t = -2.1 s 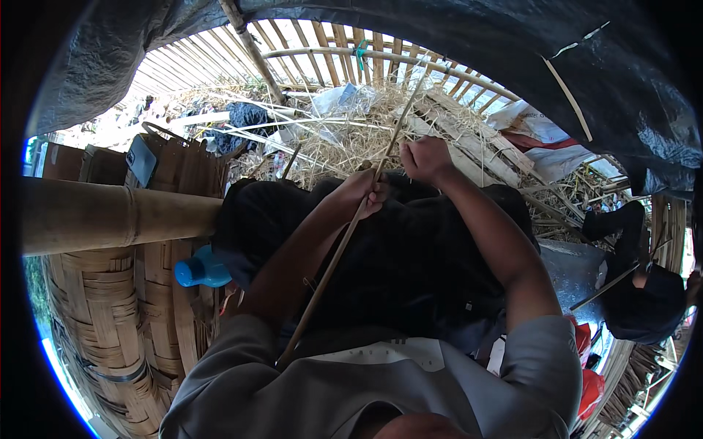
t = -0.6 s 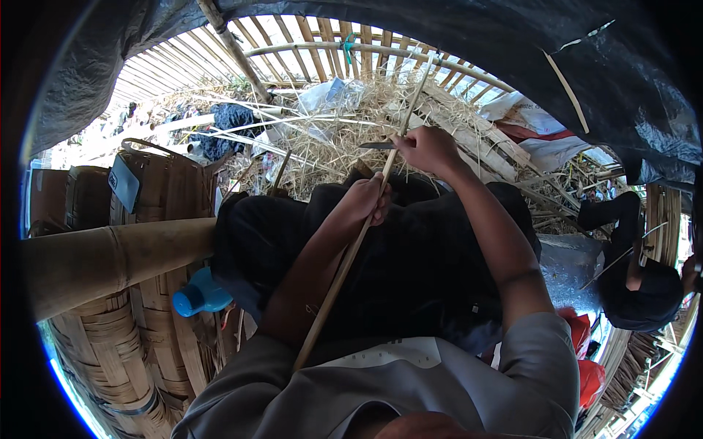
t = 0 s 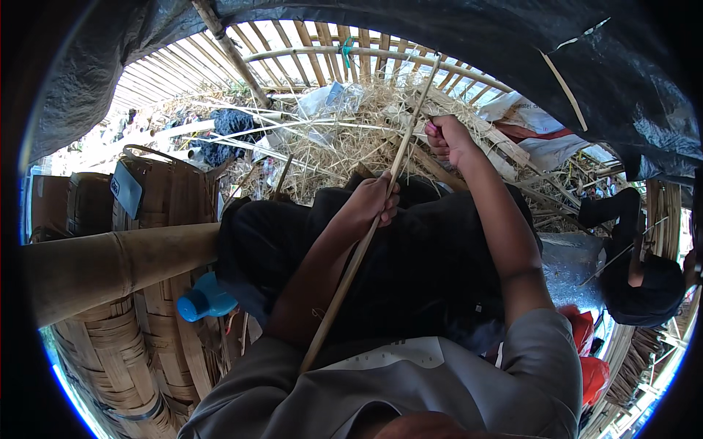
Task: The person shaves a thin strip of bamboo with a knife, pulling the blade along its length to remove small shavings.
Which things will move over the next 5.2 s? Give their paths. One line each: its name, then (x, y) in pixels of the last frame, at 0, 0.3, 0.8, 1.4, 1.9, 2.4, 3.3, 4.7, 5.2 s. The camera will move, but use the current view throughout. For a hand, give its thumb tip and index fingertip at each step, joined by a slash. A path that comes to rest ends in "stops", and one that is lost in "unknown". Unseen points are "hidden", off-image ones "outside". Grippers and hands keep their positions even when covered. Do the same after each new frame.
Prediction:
long thin bamboo strip: (376, 219) (370, 219) (374, 216) (377, 216) (370, 225) (371, 220) (374, 223) (371, 222) (359, 219)
knife with pink handle: (429, 125) (508, 89) (471, 108) (420, 126) (400, 157) (407, 144) (421, 129) (418, 129) (400, 140)
left hand: (390, 172)/(397, 191) (380, 176)/(387, 195) (384, 175)/(390, 192) (385, 174)/(393, 191) (380, 178)/(385, 197) (381, 177)/(386, 198) (381, 179)/(387, 200) (379, 180)/(384, 202) (374, 181)/(378, 197)
right hand: (431, 123)/(438, 132) (493, 84)/(492, 104) (474, 110)/(472, 116) (419, 132)/(426, 140) (402, 146)/(415, 159) (411, 138)/(420, 148) (422, 128)/(429, 138) (422, 123)/(431, 135) (411, 128)/(421, 141)

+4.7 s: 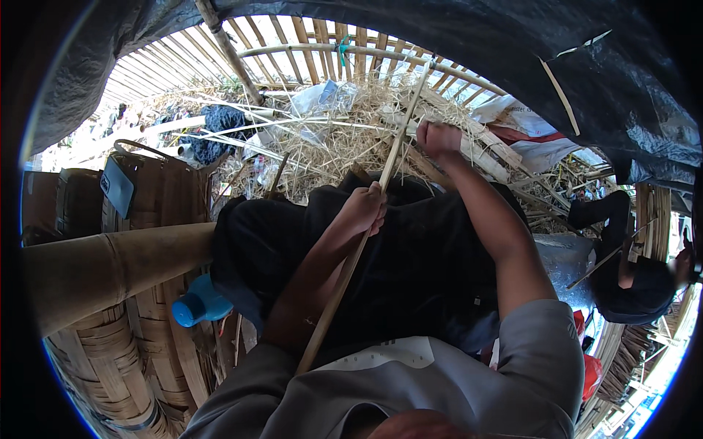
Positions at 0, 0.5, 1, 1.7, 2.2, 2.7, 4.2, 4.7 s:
knife with pink handle: (415, 131) (397, 141) (397, 142) (416, 123) (419, 136) (426, 121) (388, 169) (419, 139)
left hand: (378, 181)/(383, 203) (373, 181)/(377, 198) (375, 187)/(378, 198) (381, 192)/(385, 209) (376, 182)/(383, 200) (377, 187)/(383, 207) (379, 183)/(382, 201) (391, 191)/(397, 205)
right hand: (420, 124)/(428, 136) (409, 129)/(418, 142) (410, 125)/(418, 137) (415, 124)/(422, 134) (420, 127)/(427, 138) (427, 115)/(434, 130) (386, 177)/(395, 192) (409, 149)/(418, 164)

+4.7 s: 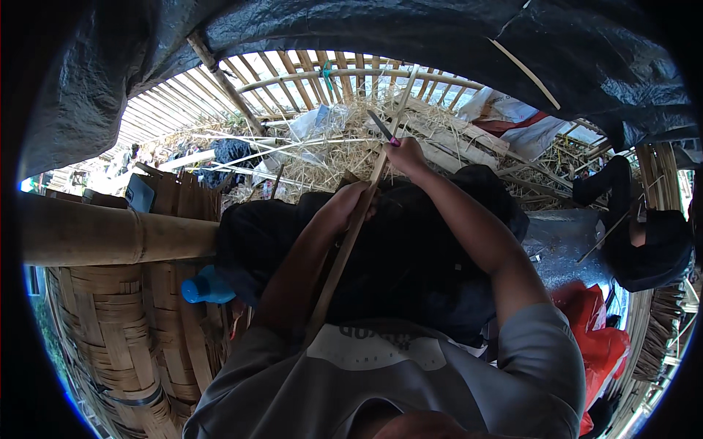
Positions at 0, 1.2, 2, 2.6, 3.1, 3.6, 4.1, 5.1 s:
knife with pink handle: (389, 136) (388, 142) (375, 149) (373, 151) (373, 156) (357, 158) (397, 128) (389, 133)
right hand: (381, 146)/(393, 158) (388, 141)/(406, 158) (377, 146)/(394, 159) (375, 145)/(394, 164) (377, 147)/(391, 167) (360, 156)/(383, 173) (391, 129)/(402, 144) (386, 137)/(398, 152)

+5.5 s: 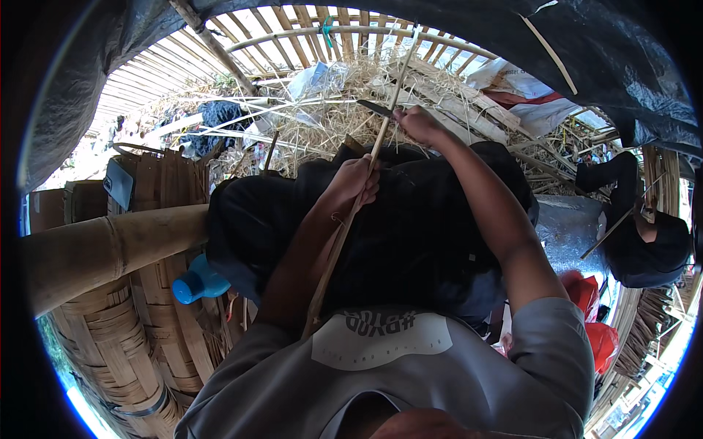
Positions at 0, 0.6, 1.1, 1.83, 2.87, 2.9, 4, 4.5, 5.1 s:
long thin bamboo strip: (362, 189) (360, 187) (358, 187) (365, 190) (369, 195) (366, 201) (360, 230) (353, 227) (363, 239)
knife with pink handle: (389, 113) (385, 110) (382, 119) (382, 112) (366, 129) (363, 131) (344, 147) (336, 142) (343, 158)
black cloth: (389, 230) (389, 230) (389, 230) (389, 230) (389, 230) (389, 230) (363, 318) (359, 352) (345, 287)
left hand: (372, 156)/(378, 167) (370, 157)/(377, 168) (368, 159)/(374, 167) (357, 157)/(357, 160) (161, 205)/(140, 194) (195, 207)/(171, 185) (216, 312)/(211, 306) (168, 354)/(162, 346) (209, 357)/(205, 350)
right hand: (397, 104)/(407, 123) (392, 112)/(401, 126) (390, 118)/(400, 126) (379, 127)/(392, 137) (371, 139)/(381, 143) (370, 142)/(380, 145) (355, 157)/(368, 160) (354, 153)/(369, 151) (364, 168)/(381, 162)

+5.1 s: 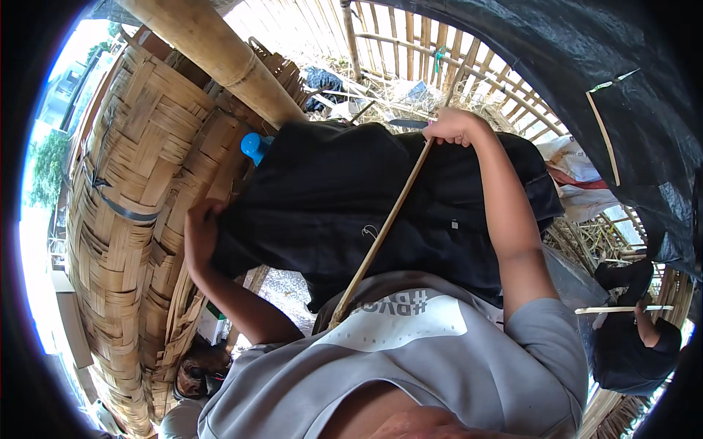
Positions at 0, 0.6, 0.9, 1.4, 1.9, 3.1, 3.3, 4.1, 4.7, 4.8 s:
long thin bamboo strip: (404, 192) (405, 185) (405, 184) (404, 187) (407, 189) (404, 165) (402, 160) (410, 172) (407, 167) (408, 166)
knife with pink handle: (420, 125) (422, 125) (420, 124) (418, 132) (425, 129) (423, 109) (425, 117) (448, 115) (444, 98) (442, 97)
black cloth: (376, 209) (382, 198) (371, 194) (374, 201) (395, 191) stops
left hand: (222, 208)/(223, 202) (284, 121)/(275, 119) (250, 125)/(242, 124) (280, 179)/(273, 162) (372, 212)/(375, 209) (408, 147)/(416, 161) (407, 152)/(412, 158) (410, 154)/(417, 169) (409, 146)/(416, 160) (411, 146)/(417, 160)
right hand: (431, 138)/(444, 141) (428, 136)/(441, 140) (428, 131)/(440, 135) (421, 138)/(436, 142) (428, 138)/(440, 140) (428, 110)/(433, 126) (431, 119)/(443, 133) (449, 112)/(462, 126) (447, 96)/(453, 112) (444, 94)/(455, 111)

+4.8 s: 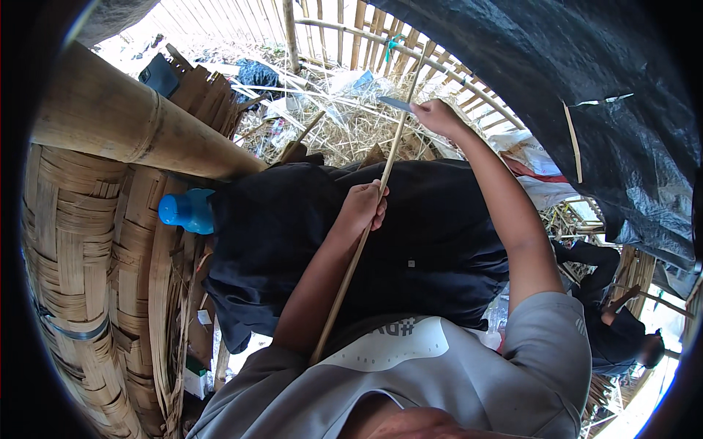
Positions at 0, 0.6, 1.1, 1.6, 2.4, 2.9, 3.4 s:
knife with pink handle: (406, 106) (401, 122) (398, 137) (386, 151) (392, 147) (380, 172) (379, 168)
left hand: (377, 178)/(386, 196) (377, 191)/(385, 206) (377, 193)/(385, 207) (373, 186)/(381, 201) (375, 184)/(384, 198) (375, 186)/(385, 200) (376, 180)/(387, 193)
right hand: (410, 104)/(420, 122) (404, 119)/(427, 140) (403, 137)/(422, 157) (391, 147)/(411, 168) (392, 151)/(415, 172) (387, 170)/(408, 192) (384, 172)/(398, 196)

